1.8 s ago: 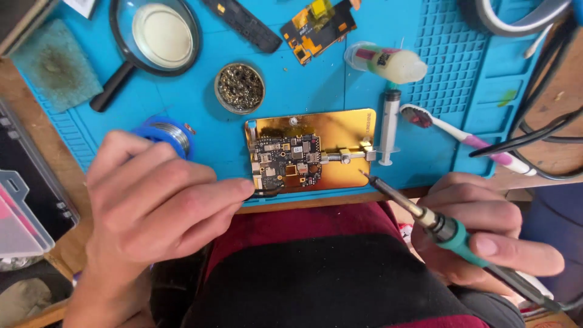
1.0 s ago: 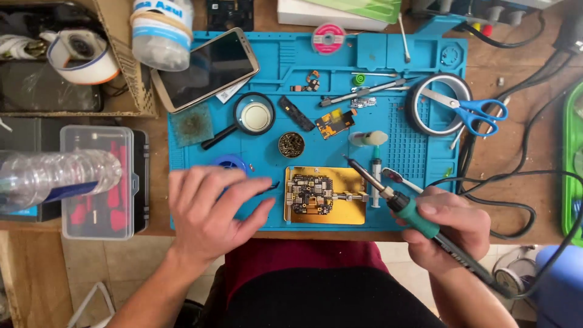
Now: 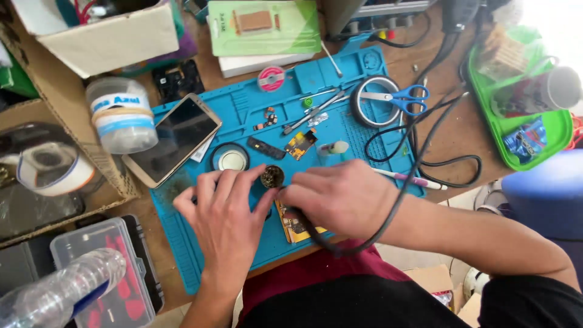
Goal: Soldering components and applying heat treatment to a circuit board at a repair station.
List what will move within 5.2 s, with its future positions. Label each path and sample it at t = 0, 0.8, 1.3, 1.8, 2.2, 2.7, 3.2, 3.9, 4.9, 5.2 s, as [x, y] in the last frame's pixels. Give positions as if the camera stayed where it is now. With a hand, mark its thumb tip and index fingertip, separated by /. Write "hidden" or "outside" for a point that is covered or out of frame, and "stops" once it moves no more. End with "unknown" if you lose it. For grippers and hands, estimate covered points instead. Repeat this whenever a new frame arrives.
soldering iron with green grip: [296, 214] [314, 177] [297, 191] [303, 152] [306, 157] [337, 141] [352, 139] [386, 209] [374, 238] [396, 237]
blue-green cleaning sponge: [173, 190] [173, 190] [173, 190] [173, 190] [173, 190] [173, 190] [173, 190] [179, 187] [303, 203] [222, 206]
left hand: [278, 188]/[263, 169] [280, 190]/[262, 168] [276, 187]/[259, 169] [277, 187]/[257, 172] [277, 186]/[259, 170] [278, 189]/[258, 171] [258, 198]/[228, 167] [171, 207]/[167, 184] [293, 216]/[266, 177] [217, 216]/[178, 185]
right hand: [289, 203]/[285, 200] [292, 196]/[295, 173] [276, 197]/[280, 179] [275, 183]/[283, 154] [284, 181]/[293, 155] [327, 153]/[321, 137] [346, 145]/[341, 131] [384, 220]/[386, 195] [364, 244]/[376, 237] [390, 244]/[396, 233]

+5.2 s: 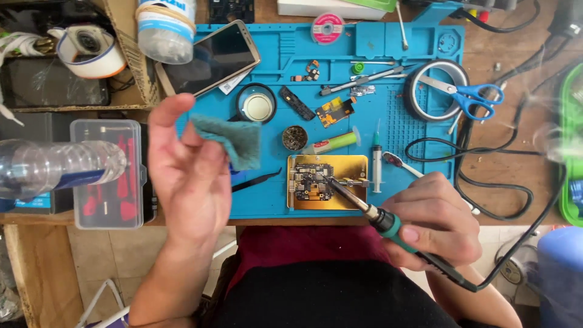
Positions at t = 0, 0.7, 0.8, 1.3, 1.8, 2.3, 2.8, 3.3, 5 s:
soldering iron with green grip: [399, 234] [509, 290] [485, 282] [438, 229] hidden hidden hidden hidden hidden
blue-green cleaning sponge: [230, 139] [215, 138] [224, 135] [248, 137] [244, 131] [230, 131] stops
black hot air gun: hidden hidden hidden hidden outside outside outside outside [422, 152]
left hand: [219, 145]/[192, 101] [209, 139]/[210, 126] [217, 141]/[215, 133] [242, 137]/[236, 142] [236, 144]/[242, 147] [219, 141]/[233, 147] [209, 128]/[236, 145] [213, 136]/[236, 138] [407, 188]/[414, 98]
right hand: [389, 240]/[401, 229] [485, 271]/[497, 288] [463, 265]/[472, 277] [422, 227]/[432, 217] [516, 248]/[511, 239] [557, 10]/outside outside [536, 128]/[572, 117] [450, 227]/[492, 106]

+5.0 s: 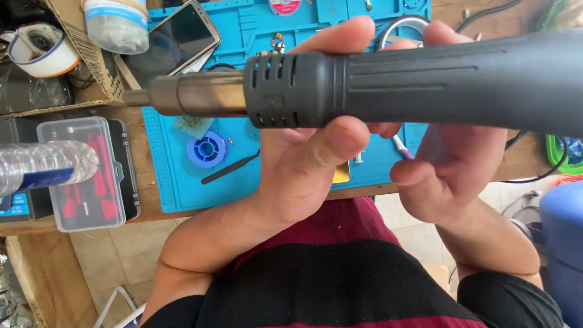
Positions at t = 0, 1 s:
left hand: [350, 128]/[357, 38] [217, 152]/[210, 144]

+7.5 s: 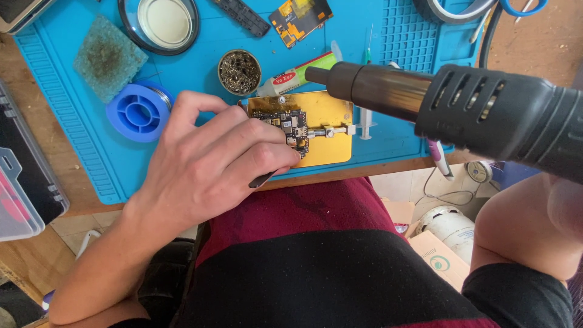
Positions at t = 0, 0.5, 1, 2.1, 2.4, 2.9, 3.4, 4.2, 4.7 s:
black hot air gun: [487, 117] [481, 120] [480, 138] [428, 189] [424, 188] [425, 189] [429, 189] [441, 183] [433, 187]
left hand: [277, 137]/[293, 152] [273, 139]/[292, 151] [273, 139]/[285, 154] [274, 133]/[270, 157] [273, 132]/[270, 157] [276, 133]/[268, 155] [277, 130]/[270, 152] [279, 134]/[268, 155] [276, 134]/[264, 159]
right hand: [535, 88]/[540, 69] [504, 92]/[507, 69] [532, 96]/[532, 56] [500, 250]/[476, 168] [485, 268]/[469, 165] [482, 284]/[463, 169] [485, 281]/[472, 170] [523, 199]/[495, 173] [509, 237]/[488, 171]

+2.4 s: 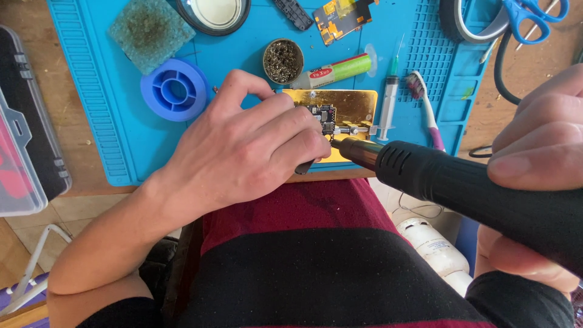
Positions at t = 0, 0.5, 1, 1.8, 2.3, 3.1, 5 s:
black curved tweezers: [305, 166] [306, 165] [307, 164] [306, 165] [306, 169] [298, 161] [297, 176]
black hot air gun: [451, 185] [449, 186] [449, 187] [452, 185] [449, 187] outside hidden
left hand: [316, 121]/[310, 146] [320, 122]/[308, 143] [319, 120]/[310, 141] [322, 124]/[308, 143] [321, 123]/[305, 147] [335, 151]/[336, 140] [320, 135]/[329, 154]
right hand: [507, 257]/[496, 164] [499, 274]/[490, 168] [498, 273]/[494, 170] [525, 202]/[508, 176] [516, 235]/[505, 173] outside unknown

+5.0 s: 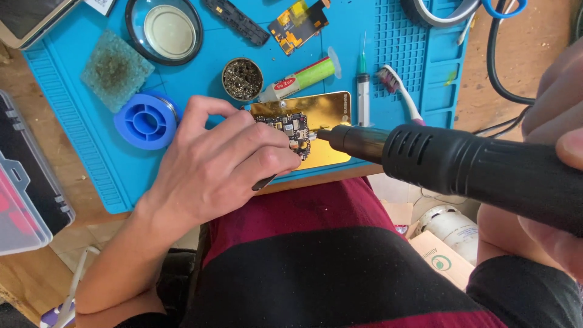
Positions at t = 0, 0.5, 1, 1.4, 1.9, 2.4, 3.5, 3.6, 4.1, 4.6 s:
black curved tweezers: [265, 181] [247, 176] [258, 180] [266, 182] stops
left hand: [283, 139]/[295, 156] [264, 131]/[275, 148] [258, 135]/[269, 158] [271, 138]/[273, 159] [274, 138]/[271, 161] [278, 141]/[268, 163] stops

